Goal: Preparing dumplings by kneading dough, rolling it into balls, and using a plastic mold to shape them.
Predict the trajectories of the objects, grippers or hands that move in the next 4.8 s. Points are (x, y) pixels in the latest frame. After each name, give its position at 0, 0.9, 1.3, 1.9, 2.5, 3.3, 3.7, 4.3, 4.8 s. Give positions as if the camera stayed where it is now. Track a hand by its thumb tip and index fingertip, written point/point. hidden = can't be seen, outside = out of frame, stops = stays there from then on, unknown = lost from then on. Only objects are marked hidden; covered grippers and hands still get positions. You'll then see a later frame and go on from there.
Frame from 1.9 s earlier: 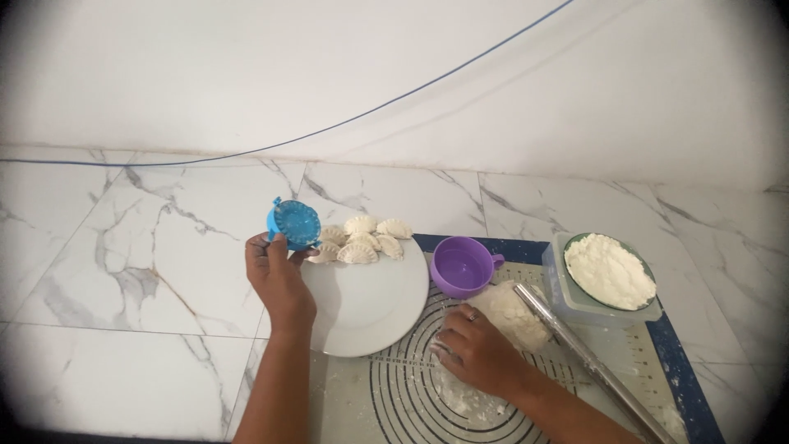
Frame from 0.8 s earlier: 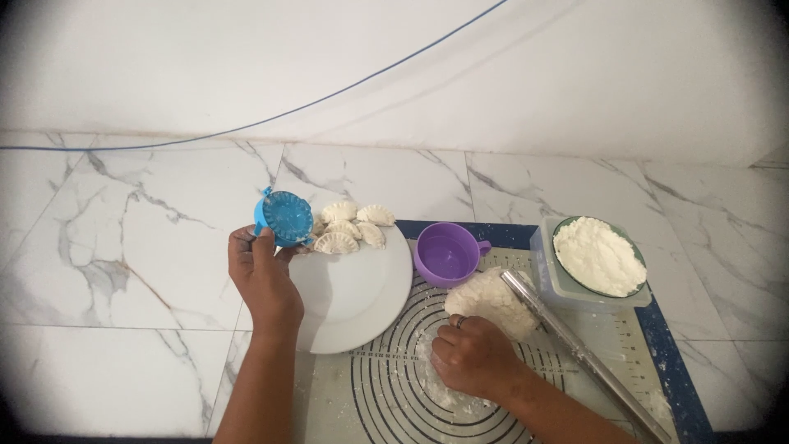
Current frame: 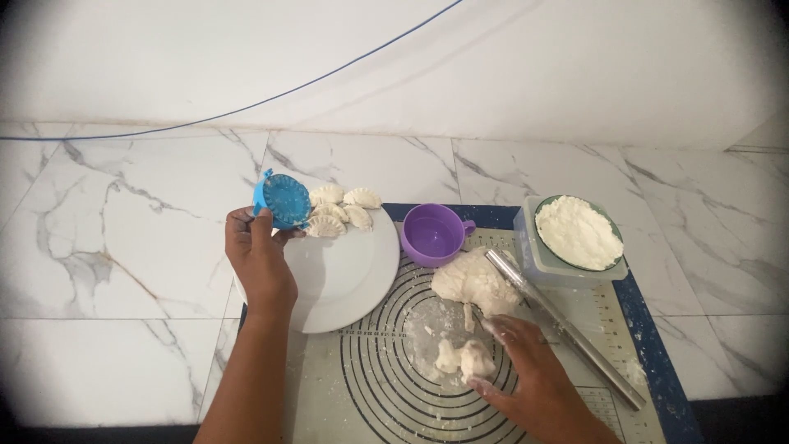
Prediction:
blue plastic dumpling mold: (284, 201) (291, 199) (294, 199) (298, 199) (295, 204) (304, 203) (305, 206) (309, 208) (316, 205)
small dough ball: (467, 359) (433, 345) (424, 339) (419, 327) (469, 355) (454, 352) (458, 318) (460, 370) (443, 364)
left hand: (263, 215)/(264, 216) (270, 213)/(274, 213) (274, 212)/(277, 214) (280, 212)/(281, 209) (278, 215)/(281, 210) (288, 215)/(288, 211) (291, 217)/(289, 213) (296, 217)/(293, 215) (300, 218)/(301, 213)
right hand: (474, 386)/(484, 326) (417, 357)/(424, 315) (416, 330)/(420, 322) (414, 324)/(419, 315) (468, 369)/(474, 336) (443, 345)/(447, 336) (447, 327)/(454, 315) (446, 391)/(457, 346) (437, 362)/(451, 346)

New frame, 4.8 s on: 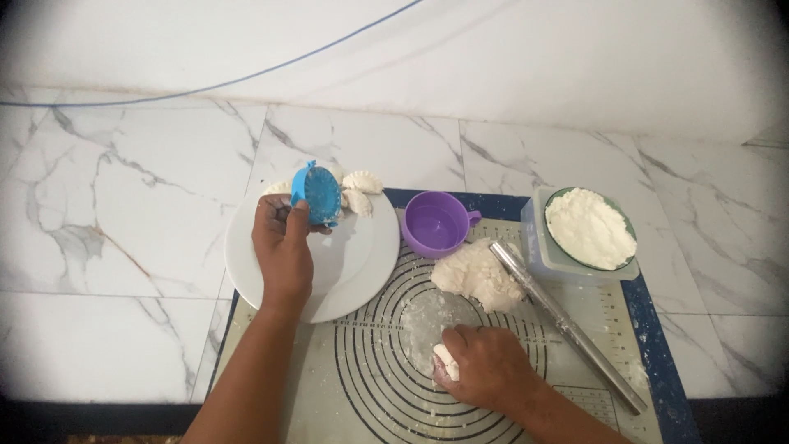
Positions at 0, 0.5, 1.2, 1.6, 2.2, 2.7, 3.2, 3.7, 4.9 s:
blue plastic dumpling mold: (318, 195) (313, 195) (329, 191) (341, 203) (345, 206) (347, 209) stops
small dough ball: (446, 361) (463, 294) (453, 359) (490, 342) (463, 364) (472, 377) (489, 392) (499, 383) (442, 341)
left hand: (301, 208)/(303, 203) (295, 208)/(299, 203) (308, 207)/(310, 198) (326, 216)/(321, 211) (332, 219)/(326, 215) (335, 221)/(329, 214) (335, 220)/(331, 215) stops
right hand: (440, 358)/(455, 343) (457, 311)/(461, 280) (465, 380)/(447, 346) (489, 360)/(484, 324) (468, 378)/(443, 322) (481, 398)/(451, 337) (498, 416)/(465, 356) (475, 394)/(480, 358) (431, 356)/(439, 326)

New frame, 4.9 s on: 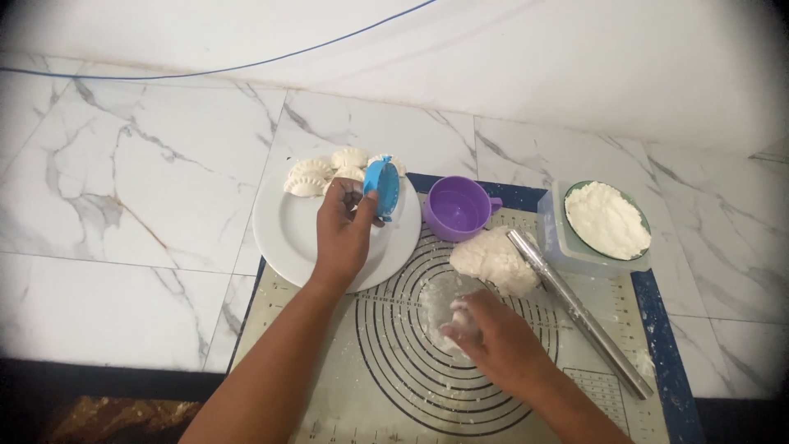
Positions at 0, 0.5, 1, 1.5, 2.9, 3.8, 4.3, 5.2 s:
blue plastic dumpling mold: (383, 189) (386, 187) (390, 188) (390, 187) (404, 197) (444, 321) (425, 348) (423, 347)
small dough ball: (460, 319) (454, 325) (454, 309) (456, 307) (521, 308) (527, 283) (530, 309) (533, 300)
left hand: (374, 198)/(370, 192) (377, 197)/(373, 193) (377, 197)/(372, 192) (378, 198)/(373, 193) (383, 199)/(378, 198) (427, 288)/(435, 296) (426, 315)/(426, 318) (432, 291)/(441, 277)
right hand: (449, 333)/(458, 307) (444, 359)/(439, 307) (445, 329)/(445, 291) (445, 327)/(448, 289) (524, 274)/(512, 295) (545, 276)/(528, 253) (540, 270)/(530, 296) (542, 275)/(521, 277)

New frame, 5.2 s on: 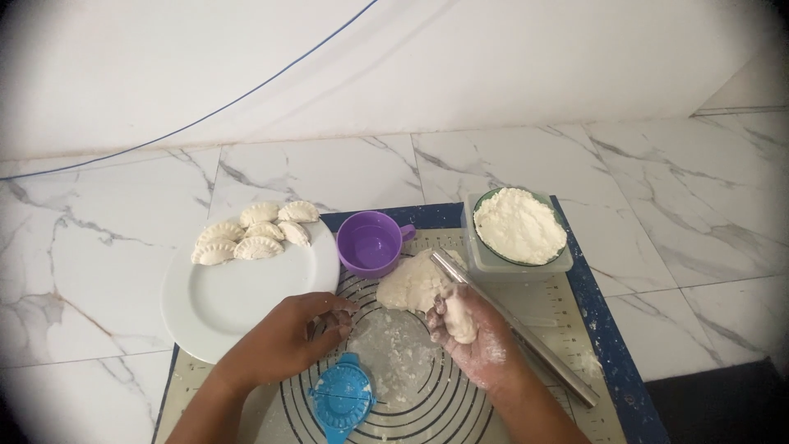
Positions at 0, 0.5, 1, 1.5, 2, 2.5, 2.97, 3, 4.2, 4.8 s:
small dough ball: (460, 319) (463, 335) (449, 315) (459, 322) (465, 340) (462, 317) (466, 347) (466, 346) (454, 377) (419, 365)
right hand: (464, 291)/(447, 295) (451, 301)/(452, 315) (458, 292)/(439, 293) (459, 292)/(453, 297) (455, 302)/(459, 318) (464, 290)/(452, 291) (468, 293)/(467, 329) (467, 294)/(470, 330) (452, 396)/(459, 369) (419, 384)/(425, 354)

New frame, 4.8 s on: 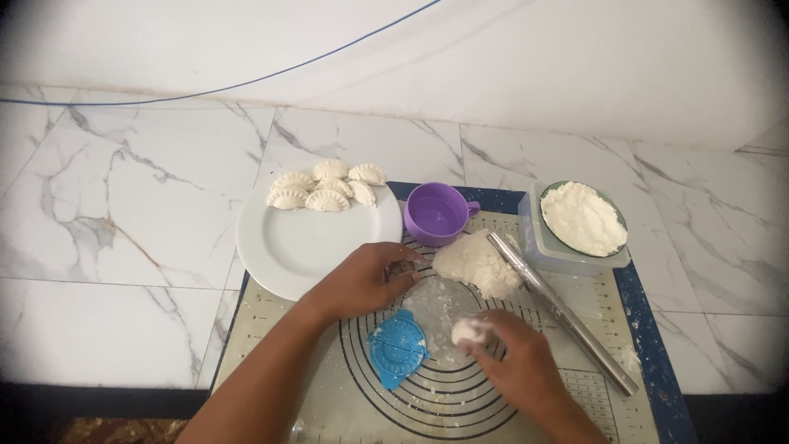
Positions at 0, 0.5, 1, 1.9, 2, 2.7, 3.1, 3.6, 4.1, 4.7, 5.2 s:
small dough ball: (469, 332) (450, 302) (470, 334) (485, 289) (485, 288) (488, 263) (488, 283) (478, 249) (487, 267) (480, 282) (442, 294)
left hand: (411, 280)/(419, 263) (412, 279)/(415, 261) (410, 280)/(417, 262) (412, 282)/(421, 267) (411, 281)/(421, 266) (409, 274)/(415, 264) (409, 270)/(414, 262) (404, 268)/(412, 260) (407, 266)/(413, 259) (412, 273)/(419, 265) (463, 320)/(455, 252)
right hand: (466, 349)/(475, 322) (452, 312)/(443, 287) (475, 340)/(460, 330) (491, 235)/(489, 277) (493, 235)/(491, 278) (490, 244)/(474, 245) (488, 239)/(488, 270) (489, 231)/(469, 224) (492, 236)/(472, 252) (482, 236)/(476, 265) (503, 251)/(427, 252)

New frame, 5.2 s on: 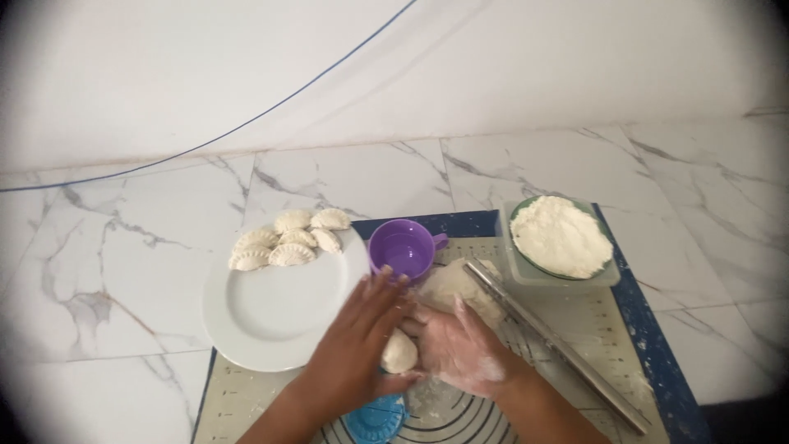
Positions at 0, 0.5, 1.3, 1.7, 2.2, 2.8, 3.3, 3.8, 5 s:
small dough ball: (398, 352) (328, 312) (313, 303) (314, 337) (373, 353) hidden hidden hidden (340, 325)
left hand: (429, 376)/(411, 299) (361, 316)/(344, 284) (337, 296)/(334, 277) (321, 287)/(323, 324) (399, 345)/(404, 319) (403, 347)/(411, 332) (404, 350)/(409, 334) (401, 349)/(405, 339) (367, 314)/(372, 311)
right hand: (458, 297)/(381, 301) (476, 275)/(398, 271) (490, 265)/(418, 262) (489, 265)/(418, 262) (492, 281)/(412, 255) (480, 297)/(402, 259) (484, 300)/(400, 261) (485, 305)/(401, 262) (502, 286)/(425, 244)

